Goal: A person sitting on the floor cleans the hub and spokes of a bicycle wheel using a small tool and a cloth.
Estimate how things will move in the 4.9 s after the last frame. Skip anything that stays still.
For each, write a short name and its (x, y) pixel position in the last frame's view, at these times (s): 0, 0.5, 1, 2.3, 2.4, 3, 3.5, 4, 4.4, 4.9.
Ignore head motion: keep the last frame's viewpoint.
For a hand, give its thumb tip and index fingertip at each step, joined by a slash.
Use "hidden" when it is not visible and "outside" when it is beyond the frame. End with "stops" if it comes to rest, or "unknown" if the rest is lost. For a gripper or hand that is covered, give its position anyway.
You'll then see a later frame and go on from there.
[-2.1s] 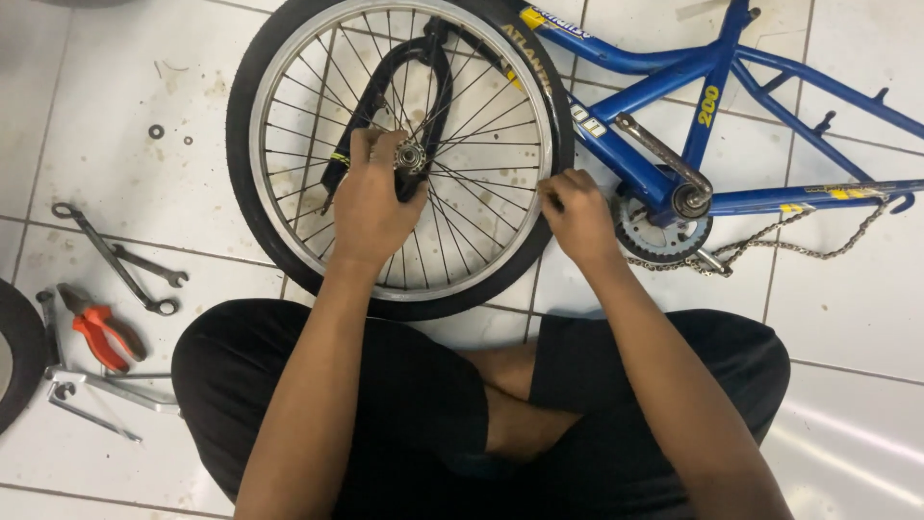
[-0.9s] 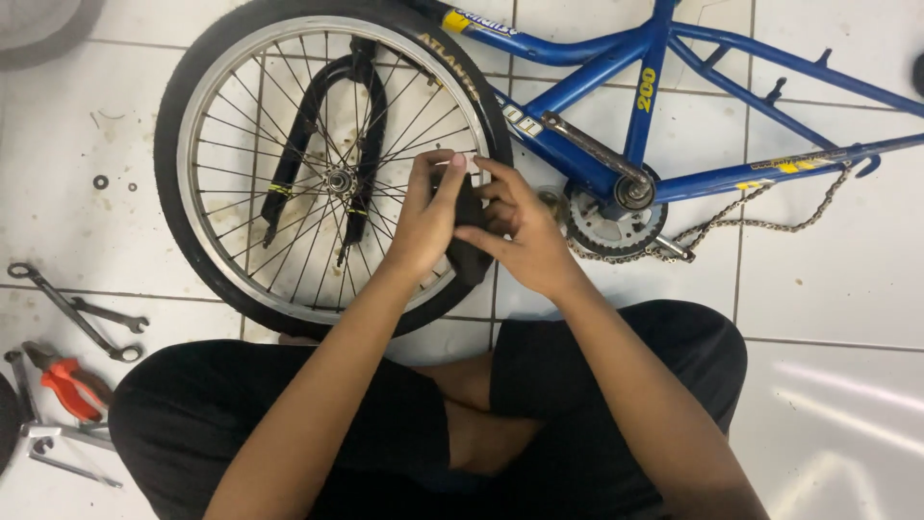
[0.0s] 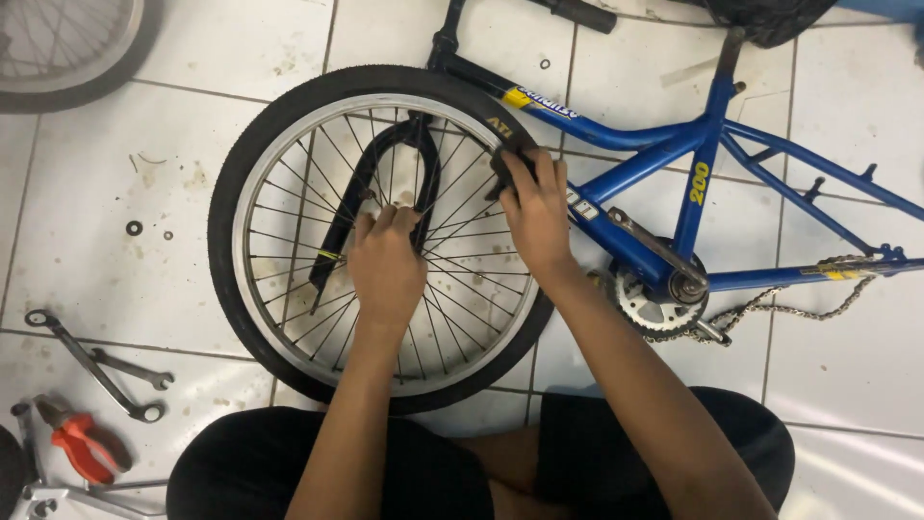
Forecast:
dark cleaning cloth: (511, 165) (531, 219) (487, 132) (516, 202) (508, 181) (512, 196) (463, 146) (485, 167) (488, 176) (503, 188)
left hand: (402, 243)/(417, 223) (430, 227)/(420, 225) (422, 223)/(419, 224) stops
right hand: (516, 181)/(505, 155) (534, 250)/(536, 214) (503, 171)/(485, 133) (520, 236)/(525, 188) (509, 211)/(510, 162) (521, 212)/(523, 192) (464, 137)/(453, 119) (498, 160)/(491, 144) (508, 174)/(504, 157) (506, 169)/(500, 154)

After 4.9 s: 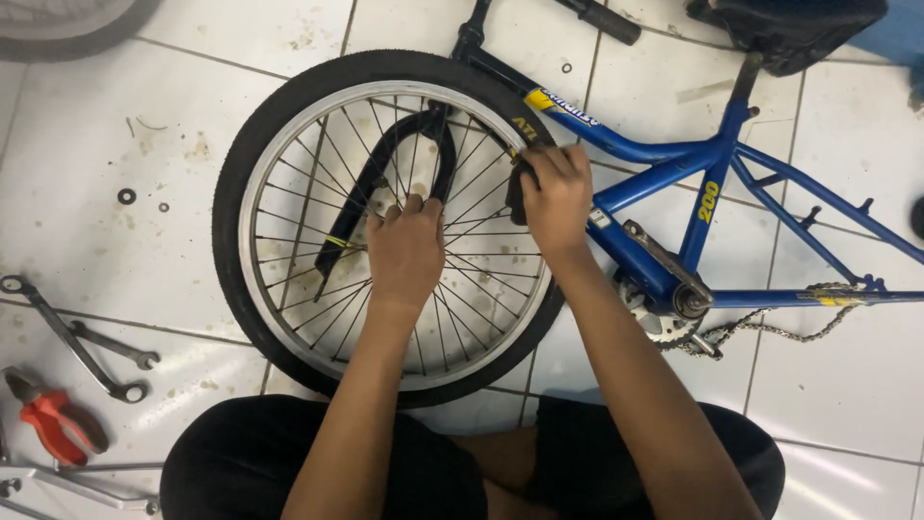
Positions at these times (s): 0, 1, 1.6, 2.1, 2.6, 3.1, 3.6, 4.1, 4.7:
dark cleaning cloth: (521, 189) (478, 138) (431, 107) (361, 102) (378, 92) (357, 109) (285, 156) (262, 170) (272, 183)
bicycle wheel with black Atlantis tire: (394, 228) (409, 236) (413, 238) (426, 237) (392, 238) (403, 237) (399, 234) (395, 233) (403, 230)
left hand: (438, 219)/(435, 214) (436, 229)/(438, 213) (423, 237)/(439, 214) (434, 239)/(442, 220) (196, 173)/(219, 206) (221, 188)/(235, 197) (216, 201)/(231, 197) (219, 200)/(230, 197) (225, 197)/(241, 196)
right hand: (525, 170)/(523, 154) (495, 137)/(488, 115) (425, 111)/(415, 98) (361, 114)/(341, 89) (381, 99)/(377, 74) (361, 106)/(351, 84) (291, 166)/(266, 144) (263, 188)/(240, 166) (265, 219)/(243, 200)

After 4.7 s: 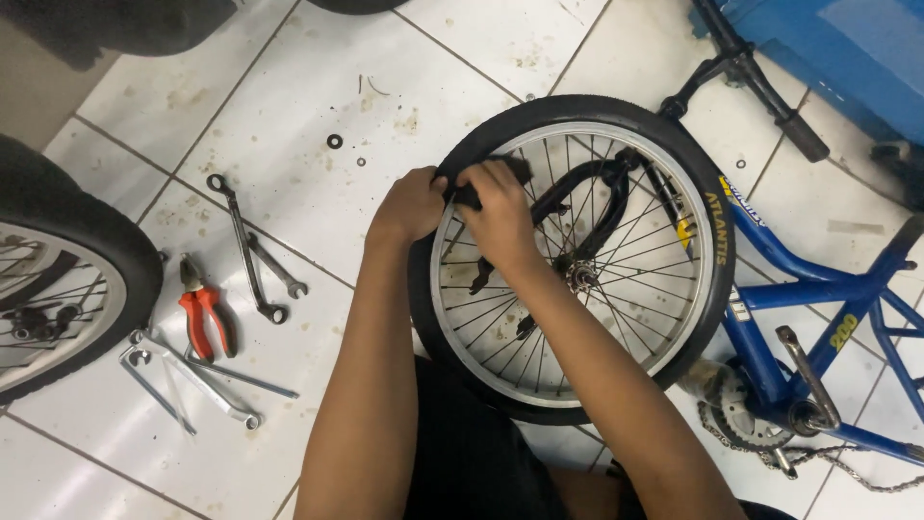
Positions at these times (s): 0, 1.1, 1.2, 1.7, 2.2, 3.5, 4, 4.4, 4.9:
dark cleaning cloth: (488, 181) (488, 305) (495, 338) (494, 447) (495, 295) (458, 179) (426, 227) (517, 149) (493, 159)
left hand: (442, 178)/(441, 179) (458, 283)/(442, 264) (458, 346)/(443, 297) (447, 478)/(436, 405) (412, 259)/(389, 237) (385, 191)/(433, 201) (387, 193)/(434, 206) (383, 195)/(424, 209) (382, 189)/(433, 205)
right hand: (461, 208)/(462, 187) (487, 291)/(490, 282) (496, 316)/(501, 310) (504, 407)/(506, 396) (523, 281)/(520, 267) (464, 196)/(463, 168) (436, 251)/(432, 233) (521, 149)/(531, 127) (496, 166)/(506, 139)

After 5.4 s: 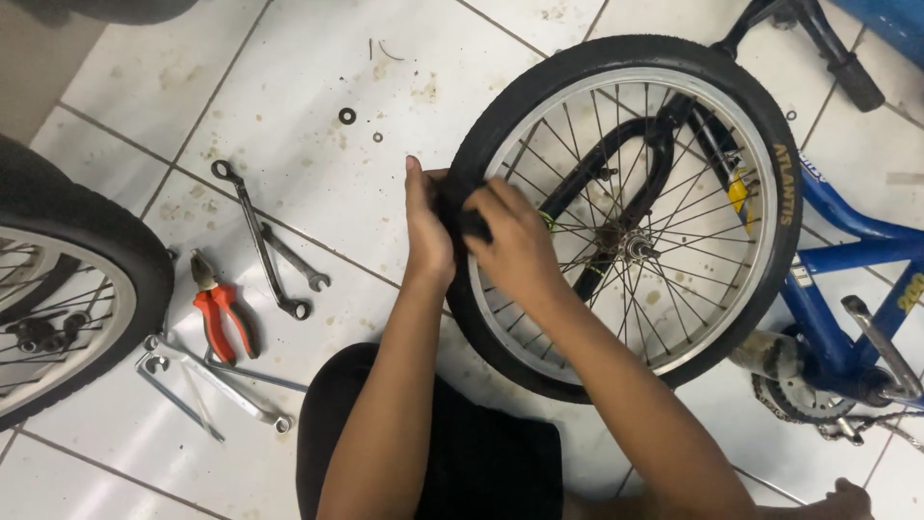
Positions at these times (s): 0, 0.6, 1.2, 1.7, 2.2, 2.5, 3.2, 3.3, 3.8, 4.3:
dark cleaning cloth: (465, 214) (479, 249) (461, 242) (473, 256) (476, 290) (513, 340) (558, 361) (567, 368) (569, 372) (588, 370)
bicycle wheel with black Atlantis tire: (621, 218) (619, 225) (613, 246) (619, 241) (618, 234) (621, 236) (621, 232) (622, 234) (630, 247) (627, 242)
left hand: (410, 153)/(445, 158) (405, 161)/(463, 175) (424, 184)/(452, 179) (426, 196)/(451, 188) (435, 197)/(455, 201) (444, 206)/(448, 204) (464, 224)/(447, 214) (468, 225)/(449, 215) (604, 330)/(601, 249) (623, 326)/(604, 247)
right hand: (471, 238)/(467, 209) (475, 278)/(480, 262) (465, 272)/(462, 246) (468, 270)/(471, 251) (470, 299)/(472, 290) (504, 363)/(506, 353) (546, 388)/(548, 382) (557, 389)/(563, 384) (563, 396)/(564, 392) (561, 395)/(574, 381)

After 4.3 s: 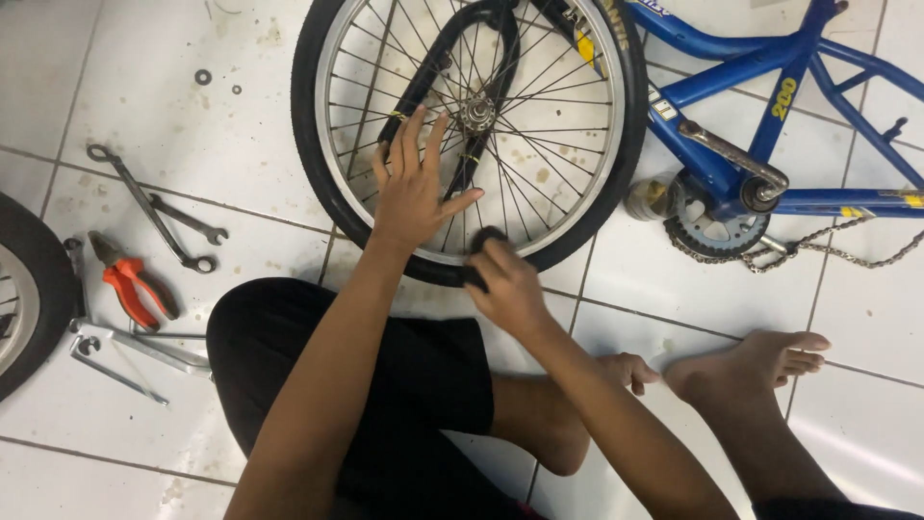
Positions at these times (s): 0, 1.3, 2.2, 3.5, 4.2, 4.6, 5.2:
dark cleaning cloth: (484, 251) (548, 241) (596, 157) (543, 98) (581, 84) (564, 81) (523, 66)
bicycle wheel with black Atlantis tire: (469, 110) (469, 101) (465, 92) stops
left hand: (488, 191)/(442, 116) (510, 165)/(448, 104) (503, 169)/(458, 106) (506, 156)/(461, 90) stops
right hand: (467, 283)/(470, 263) (536, 261)/(544, 246) (601, 147)/(618, 118) (541, 115)/(524, 83) (594, 77)/(586, 45) (572, 75)/(559, 46) (525, 81)/(509, 53)

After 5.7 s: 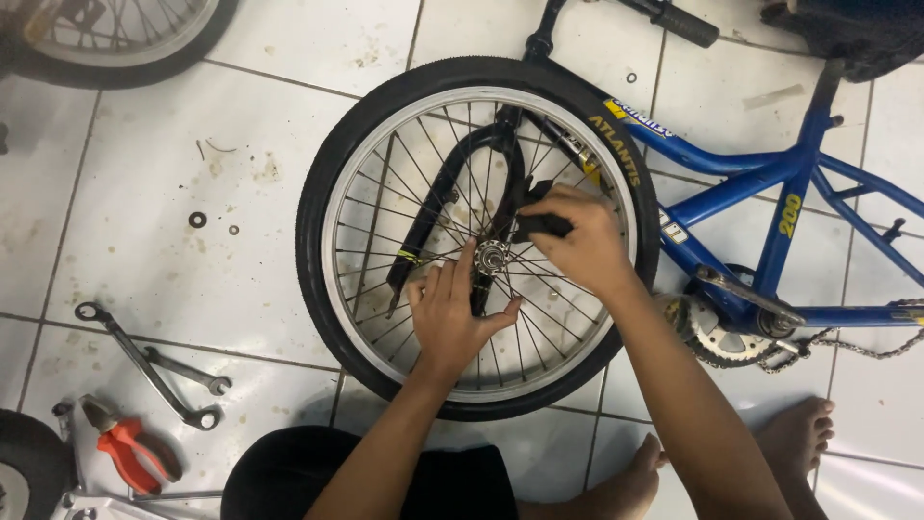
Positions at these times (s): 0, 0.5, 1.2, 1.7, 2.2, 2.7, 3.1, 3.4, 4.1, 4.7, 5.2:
dark cleaning cloth: (539, 217) (546, 167) (486, 221) (487, 138) (481, 215) (473, 140) (459, 189) (472, 199) (521, 240) (537, 271) (538, 244)
left hand: (520, 296)/(474, 242) (519, 297)/(471, 241) (518, 297)/(459, 249) (522, 302)/(461, 257) (518, 297)/(461, 249) (520, 296)/(462, 251) (516, 293)/(459, 248) stops
right hand: (529, 228)/(518, 214) (542, 142)/(542, 129) (495, 229)/(490, 201) (501, 117)/(502, 95) (478, 228)/(487, 203) (480, 109)/(483, 90) (464, 216)/(458, 195) (475, 209)/(476, 187) (526, 256)/(527, 240) (540, 300)/(533, 276) (535, 262)/(536, 236)

